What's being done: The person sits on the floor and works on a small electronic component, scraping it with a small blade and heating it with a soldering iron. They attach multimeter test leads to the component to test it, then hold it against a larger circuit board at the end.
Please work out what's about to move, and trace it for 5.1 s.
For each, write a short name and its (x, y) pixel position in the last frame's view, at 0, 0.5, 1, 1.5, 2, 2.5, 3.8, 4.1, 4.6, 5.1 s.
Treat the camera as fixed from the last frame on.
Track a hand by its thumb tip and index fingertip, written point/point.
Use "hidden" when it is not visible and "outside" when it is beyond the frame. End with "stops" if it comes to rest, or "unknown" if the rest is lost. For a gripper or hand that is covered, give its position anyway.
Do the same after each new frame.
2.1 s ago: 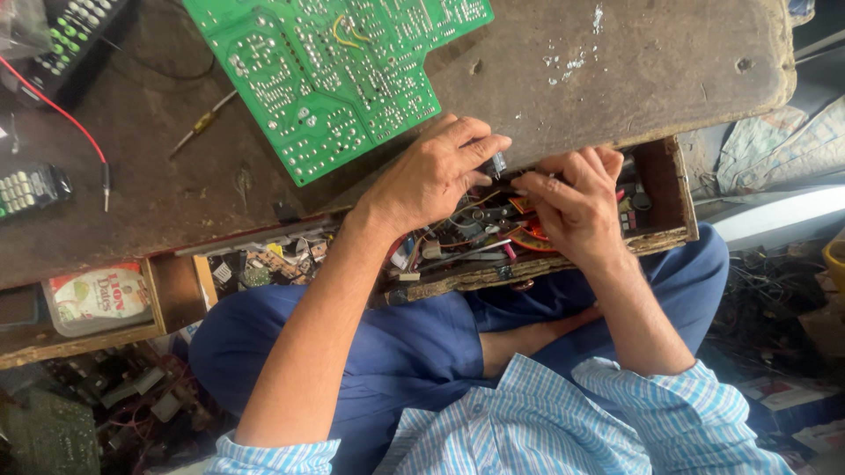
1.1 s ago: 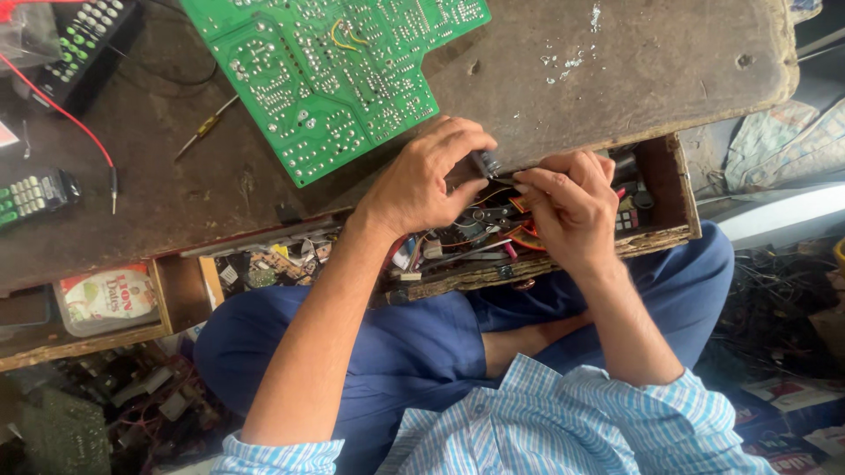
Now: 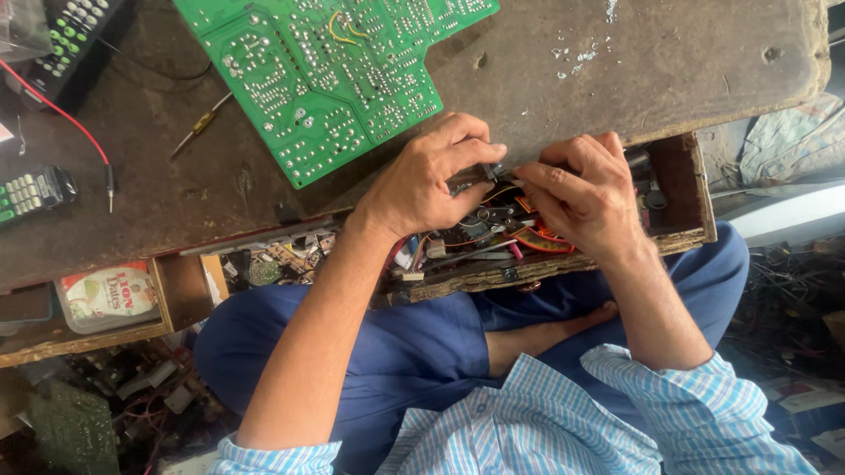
small black capacitor: (492, 170) (486, 173) (485, 173) (484, 173) (485, 172) (485, 172) (484, 172) (484, 173) (487, 171) (492, 207)
folding blade with pale handle: (514, 178) (508, 179) (507, 180) (506, 180) (507, 180) (506, 176) (506, 174) (505, 175) (557, 187) (561, 193)
left hand: (483, 187)/(499, 155) (484, 189)/(499, 158) (483, 187)/(498, 156) (480, 186)/(497, 156) (481, 183)/(497, 153) (480, 184)/(496, 155) (480, 187)/(495, 154) (480, 185)/(495, 156) (480, 182)/(493, 157) (501, 214)/(492, 192)
right hand: (525, 186)/(520, 170) (520, 189)/(518, 174) (519, 191)/(518, 175) (517, 192)/(516, 179) (518, 192)/(516, 178) (520, 183)/(517, 171) (519, 186)/(515, 172) (519, 184)/(516, 169) (562, 188)/(572, 178) (561, 198)/(569, 187)

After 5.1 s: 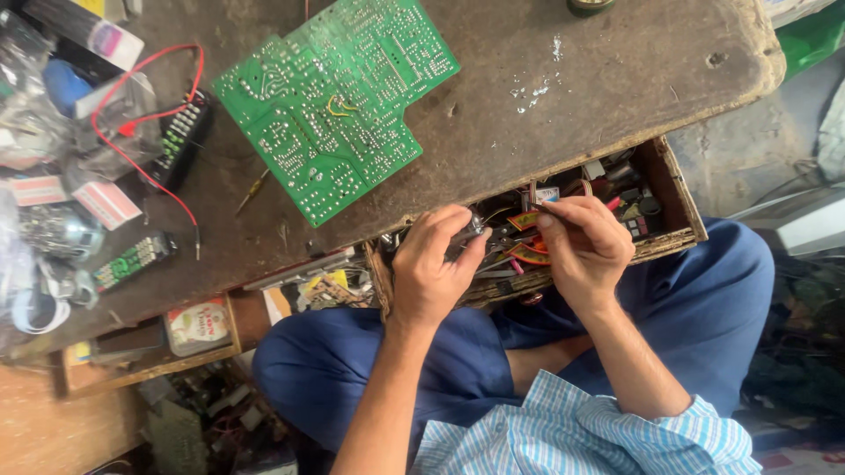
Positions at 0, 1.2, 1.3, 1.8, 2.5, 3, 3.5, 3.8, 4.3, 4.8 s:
small black capacitor: (471, 227) (492, 233) (490, 233) (445, 263) (444, 250) (428, 245) (443, 202) (471, 163) (478, 166) (467, 161)
folding blade with pale handle: (540, 208) (523, 226) (521, 227) (667, 50) (663, 42) stops
wooden tool drawer: (531, 243) (531, 243) (531, 243) (531, 243) (511, 239) (512, 198) (535, 183) stops
yellow soldering iron: hidden hidden hidden hidden hidden hidden hidden (627, 265) (772, 16) (681, 20)
left hand: (484, 232)/(466, 214) (493, 239)/(488, 215) (490, 237)/(488, 215) (441, 274)/(444, 253) (438, 264)/(434, 245) (432, 262)/(421, 232) (442, 217)/(441, 193) (471, 177)/(472, 153) (477, 177)/(473, 159) (464, 172)/(466, 151)
right hand: (543, 213)/(547, 203) (529, 232)/(537, 222) (527, 232)/(535, 222) (653, 83)/(643, 69) (537, 287)/(547, 281) (532, 169)/(554, 158) (480, 192)/(480, 209) (634, 272)/(613, 265) (792, 60)/(815, 4) (713, 19)/(691, 18)

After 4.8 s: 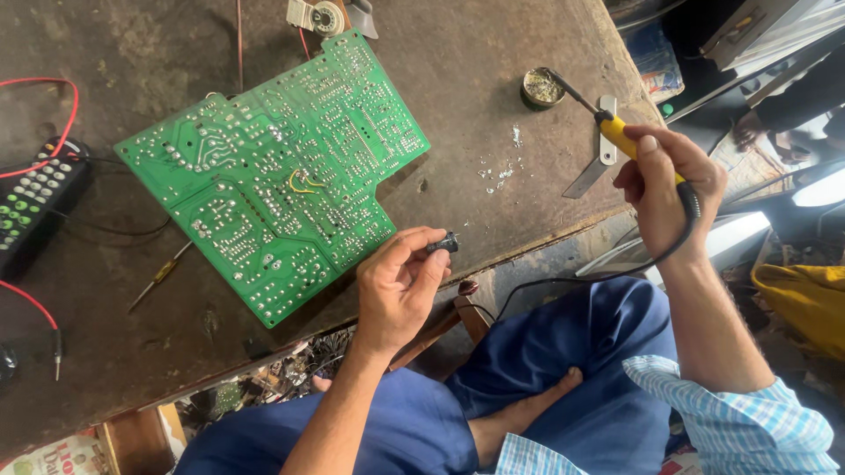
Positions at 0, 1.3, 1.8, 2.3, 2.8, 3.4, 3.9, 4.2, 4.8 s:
yellow soldering iron: (621, 135) (550, 329) (541, 330) (541, 329) (551, 327) (535, 329) (572, 303) (591, 280) (555, 336)
left hand: (442, 255)/(443, 234) (433, 248)/(426, 229) (434, 248)/(427, 230) stops
right hand: (648, 139)/(626, 134) (558, 354)/(572, 335) (547, 355)/(560, 336) (547, 349)/(558, 336) (558, 349)/(574, 332) (540, 351)/(551, 333) (579, 324)/(588, 311) (617, 299)/(613, 286) (564, 360)/(581, 337)

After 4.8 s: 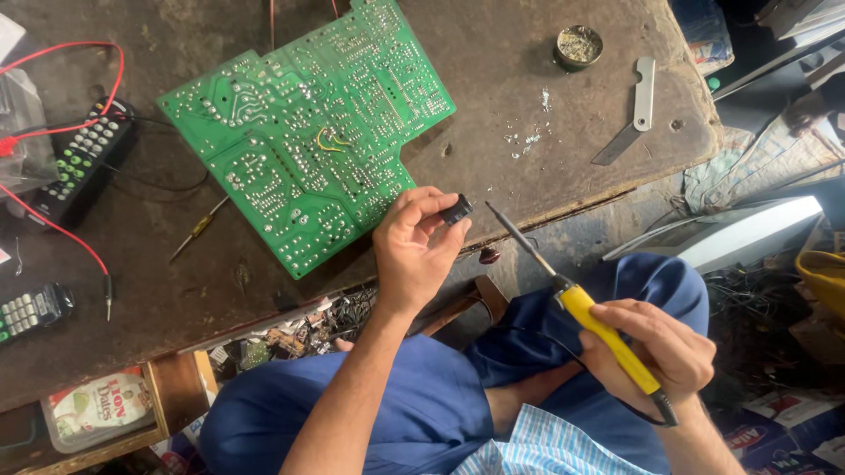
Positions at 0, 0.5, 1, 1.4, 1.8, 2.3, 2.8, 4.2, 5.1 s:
small black capacitor: (457, 210) (459, 212) (462, 215) (461, 214) (463, 215) (462, 215) (455, 207) (411, 343) hidden
yellow soldering iron: (577, 303) (566, 305) (584, 295) (563, 301) (561, 300) (576, 287) (719, 244) hidden hidden
left hand: (466, 223)/(454, 200) (468, 226)/(459, 206) (469, 227)/(461, 210) (468, 228)/(460, 212) (469, 228)/(462, 213) (469, 227)/(462, 209) (448, 212)/(447, 186) (415, 352)/(405, 328) (463, 343)/(456, 311)
right hand: (585, 328)/(604, 305) (574, 326)/(585, 306) (591, 312)/(610, 296) (573, 322)/(585, 303) (568, 322)/(581, 302) (578, 311)/(593, 295) (764, 319)/(744, 264) (489, 273)/(481, 259) (651, 312)/(656, 234)

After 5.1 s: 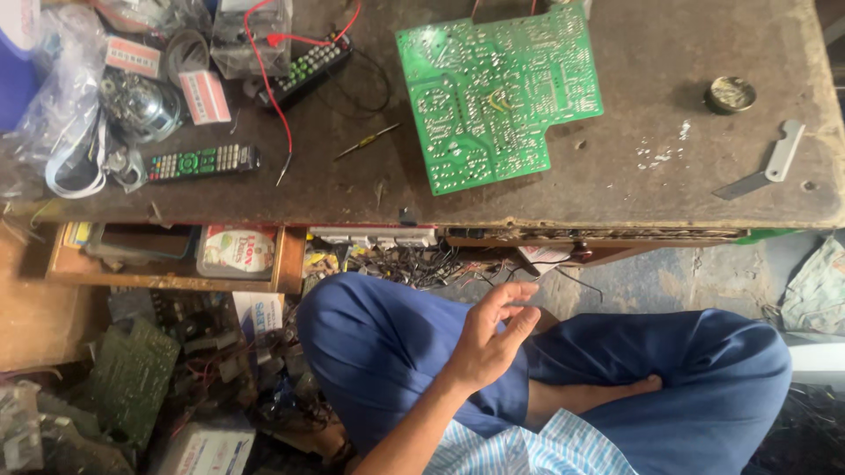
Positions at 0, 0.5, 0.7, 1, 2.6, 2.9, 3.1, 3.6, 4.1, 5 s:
small black capacitor: hidden hidden hidden hidden outside outside outside (777, 351) (731, 334) (698, 348)
grey analog multimeter: (251, 37) (251, 37) (251, 37) (251, 37) hidden hidden hidden hidden (599, 210) (607, 164)
red test lead: (261, 73) (261, 73) (261, 73) (261, 73) hidden hidden hidden hidden (706, 287) (695, 246)
black test lead: (383, 86) (383, 86) (383, 86) (383, 86) hidden hidden hidden hidden (543, 380) (613, 283)
left hand: (536, 312)/(535, 288) (541, 323)/(537, 304) (475, 255)/(472, 241) (315, 78)/(305, 72) unknown
right hand: (736, 319)/(762, 256) (741, 299)/(766, 239) (726, 289)/(745, 234) (747, 283)/(764, 233) outside outside outside (721, 331)/(731, 319) (718, 328)/(726, 317) (678, 356)/(695, 334)

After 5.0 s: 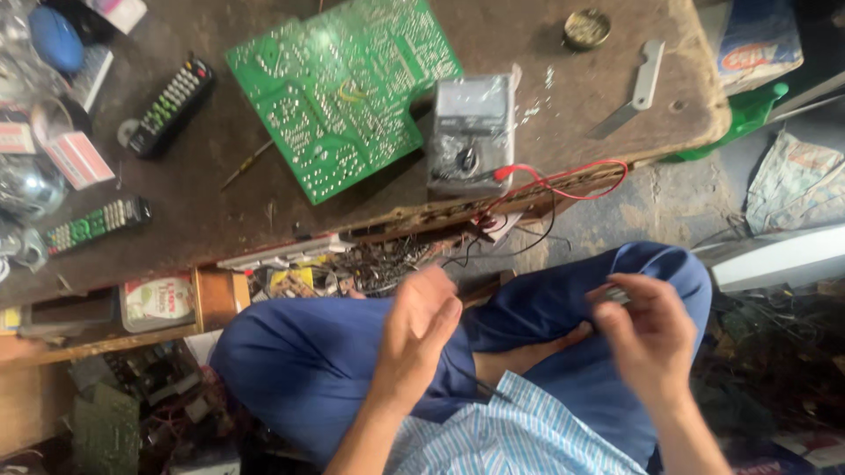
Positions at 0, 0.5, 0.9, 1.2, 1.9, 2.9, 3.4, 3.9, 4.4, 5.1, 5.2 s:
small black capacitor: (615, 296) hidden hidden hidden (669, 286) (470, 298) (475, 282) (482, 288) (461, 262) (497, 215) (502, 227)
red test lead: (588, 194) (588, 194) (562, 199) (571, 290) (539, 300) (543, 270) (532, 252) (526, 256) (521, 242) (532, 226) (536, 227)
black test lead: (508, 253) (431, 293) (429, 292) (434, 270) (440, 285) (558, 229) (581, 250) (572, 247) (571, 239) (562, 221) (560, 220)
left hand: (455, 298)/(444, 267) (425, 327)/(434, 355) (462, 346)/(467, 361) (447, 327)/(468, 322) (499, 396)/(494, 381) (474, 297)/(478, 256) (481, 299)/(480, 263) (483, 300)/(488, 272) (469, 273)/(474, 243) (502, 231)/(514, 200) (506, 241)/(519, 213)
right hand: (598, 308)/(611, 282) (528, 236)/(538, 221) (534, 209)/(526, 219) (560, 326)/(549, 345) (646, 292)/(614, 276) (606, 296)/(595, 277) (535, 320)/(541, 298) (509, 321)/(513, 302) (525, 310)/(532, 282) (550, 279)/(563, 256) (548, 283)/(559, 261)

